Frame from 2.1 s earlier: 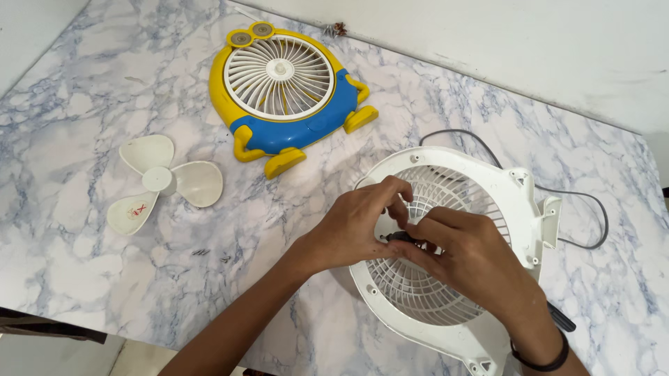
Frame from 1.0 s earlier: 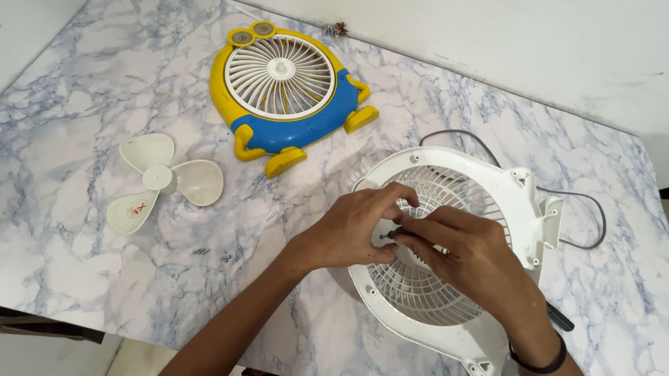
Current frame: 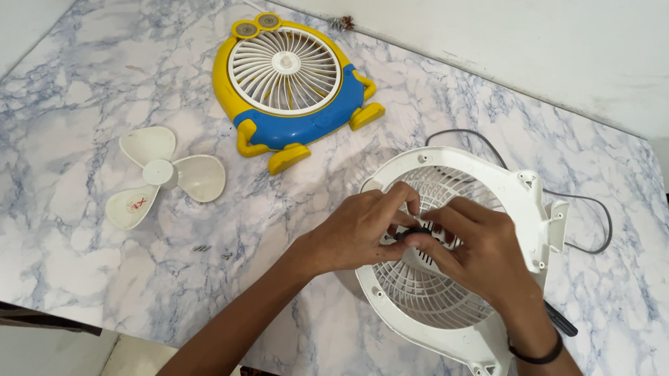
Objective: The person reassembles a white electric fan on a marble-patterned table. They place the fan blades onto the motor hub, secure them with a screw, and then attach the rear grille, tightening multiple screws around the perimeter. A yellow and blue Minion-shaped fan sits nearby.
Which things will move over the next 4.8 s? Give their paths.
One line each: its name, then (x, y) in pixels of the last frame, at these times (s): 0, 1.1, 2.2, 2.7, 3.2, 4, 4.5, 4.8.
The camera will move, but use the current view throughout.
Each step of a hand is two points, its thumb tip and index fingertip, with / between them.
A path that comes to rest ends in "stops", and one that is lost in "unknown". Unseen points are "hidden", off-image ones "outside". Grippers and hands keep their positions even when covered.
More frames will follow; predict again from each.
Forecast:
white fan housing with grille and motor: (445, 256) (446, 255) (447, 263) (457, 270) (455, 265) (451, 265) (453, 263) (444, 264)
small black-handled screwdriver: (412, 233) (416, 228) (554, 227) (494, 246) (476, 247) (472, 240) hidden hidden
left hand: (412, 249)/(411, 209) (392, 240)/(413, 199) (381, 214)/(390, 172) (391, 229)/(403, 183) (390, 227)/(397, 176) (385, 220)/(392, 171) (392, 210)/(395, 175) (385, 206)/(397, 177)
right hand: (412, 240)/(425, 221) (416, 236)/(430, 226) (620, 211)/(596, 215) (433, 298)/(468, 227) (429, 285)/(448, 228) (427, 285)/(442, 218) (430, 291)/(448, 218) (434, 299)/(452, 233)

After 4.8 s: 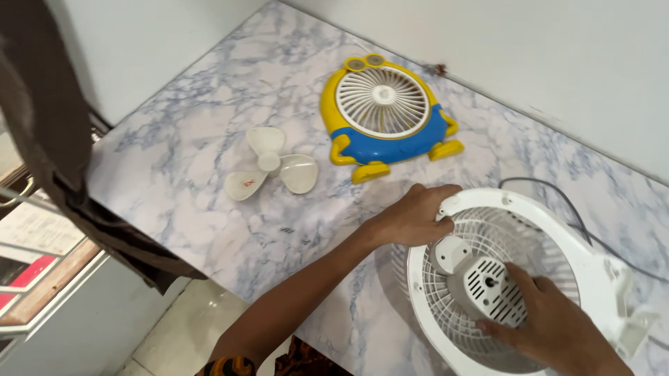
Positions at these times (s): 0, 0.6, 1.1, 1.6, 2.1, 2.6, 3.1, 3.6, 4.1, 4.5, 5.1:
white fan housing with grille and motor: (500, 290) (485, 291) (479, 282) (477, 305) (452, 297) (462, 290) (467, 288) (461, 292) (455, 298) (478, 310) (478, 310)
white three-blade propeller: (270, 162) (270, 162) (291, 141) (427, 203) (490, 263) (488, 262) (485, 261) (498, 269) (501, 285) stops
small black-handled screwdriver: hidden hidden hidden hidden hidden outside outside outside outside outside (535, 276)
left hand: (449, 221)/(465, 198) (310, 174)/(313, 148) (298, 161)/(293, 127) (428, 210)/(446, 184) (497, 275)/(514, 258) (501, 276)/(508, 260) (498, 267)/(505, 254) (504, 291)/(510, 264) (501, 308)/(513, 285) (508, 316)/(511, 278) (483, 251)/(495, 233)
right hand: (483, 326)/(513, 269) (569, 287)/(590, 261) (574, 302)/(595, 293) (571, 372)/(571, 368) outside outside/(555, 353) (591, 373)/(554, 359) (587, 372)/(559, 366) outside/(542, 364) (613, 365)/(625, 350) (500, 313)/(487, 266)

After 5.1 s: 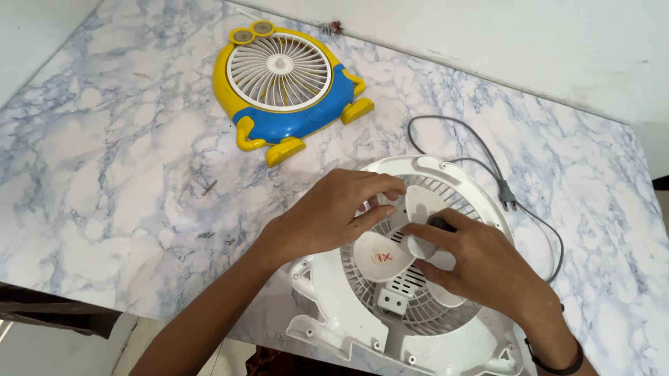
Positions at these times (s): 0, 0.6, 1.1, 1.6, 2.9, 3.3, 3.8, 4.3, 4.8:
white fan housing with grille and motor: (406, 266) (402, 265) (413, 268) (409, 271) (410, 275) (411, 280) (411, 279) (412, 275) (408, 275)
white three-blade propeller: (421, 243) (439, 240) (540, 235) (516, 253) (521, 249) stops
small black-handled screwdriver: (444, 225) (470, 227) (592, 249) (543, 257) (420, 204) stops
left hand: (390, 214)/(399, 192) (355, 208)/(372, 192) (361, 235)/(372, 210) (416, 212)/(430, 200) (405, 172)/(423, 154) (405, 176)/(421, 158) (409, 177)/(421, 158) (409, 176)/(425, 153) (408, 185)/(420, 159)
right hand: (420, 269)/(401, 226) (443, 261)/(428, 223) (536, 243)/(558, 213) (512, 258)/(525, 236) (423, 218)/(415, 193) (423, 215)/(416, 190) (420, 215)/(413, 192) (403, 212)/(417, 193) (406, 210)/(421, 197)

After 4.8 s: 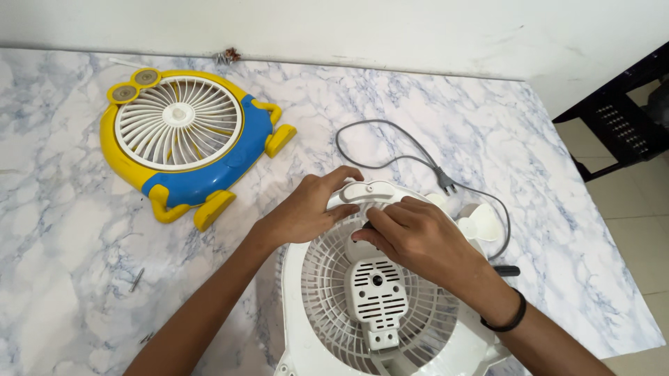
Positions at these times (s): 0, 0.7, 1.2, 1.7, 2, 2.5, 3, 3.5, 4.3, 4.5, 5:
right hand: (361, 239)/(371, 221) (355, 231)/(377, 224) (357, 225)/(393, 231) (356, 234)/(377, 231) (382, 239)/(354, 224) (359, 233)/(356, 213) (374, 237)/(363, 220) (354, 227)/(353, 210) (361, 233)/(367, 208) (373, 250)/(359, 227) (354, 229)/(379, 221)

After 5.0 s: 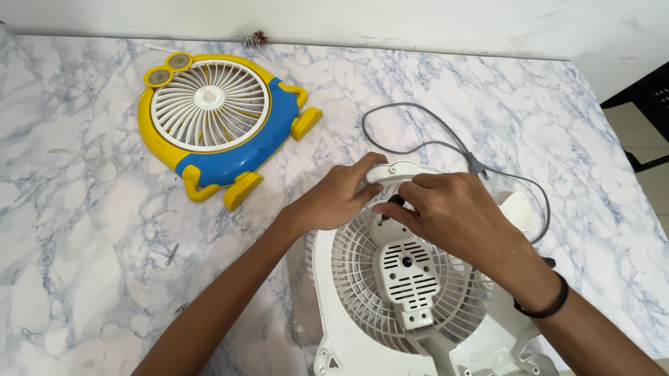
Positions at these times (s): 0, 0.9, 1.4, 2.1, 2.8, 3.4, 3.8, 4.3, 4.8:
small black-handled screwdriver: (393, 206) (386, 215) (387, 215) (401, 213) (390, 215) (389, 218) (393, 212) (401, 217) (393, 211)
right hand: (384, 211)/(410, 203) (400, 220)/(385, 208) (382, 211)/(380, 192) (384, 217)/(410, 207) (402, 223)/(397, 210) (394, 222)/(388, 208) (393, 219)/(393, 201) (385, 232)/(386, 213) (399, 219)/(392, 201)

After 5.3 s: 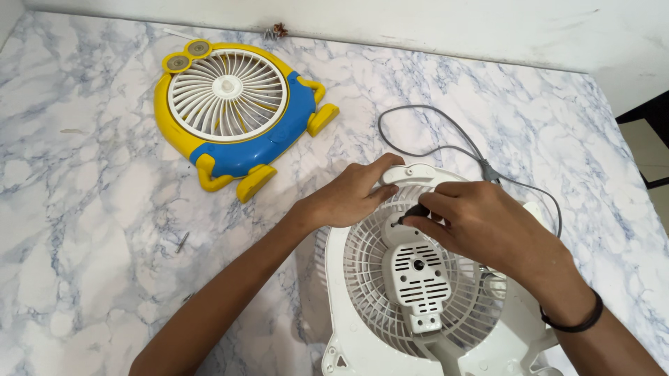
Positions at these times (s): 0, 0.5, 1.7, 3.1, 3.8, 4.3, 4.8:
white fan housing with grille and motor: (421, 278) (420, 277) (422, 276) (422, 277) (421, 276) (426, 274) (450, 279)
small black-handled screwdriver: (414, 213) (406, 215) (412, 213) (414, 209) (422, 212) (455, 224) outside
right hand: (422, 223)/(418, 207) (421, 224)/(406, 203) (425, 220)/(415, 207) (406, 217)/(419, 208) (401, 216)/(439, 212) (467, 234)/(477, 216) outside

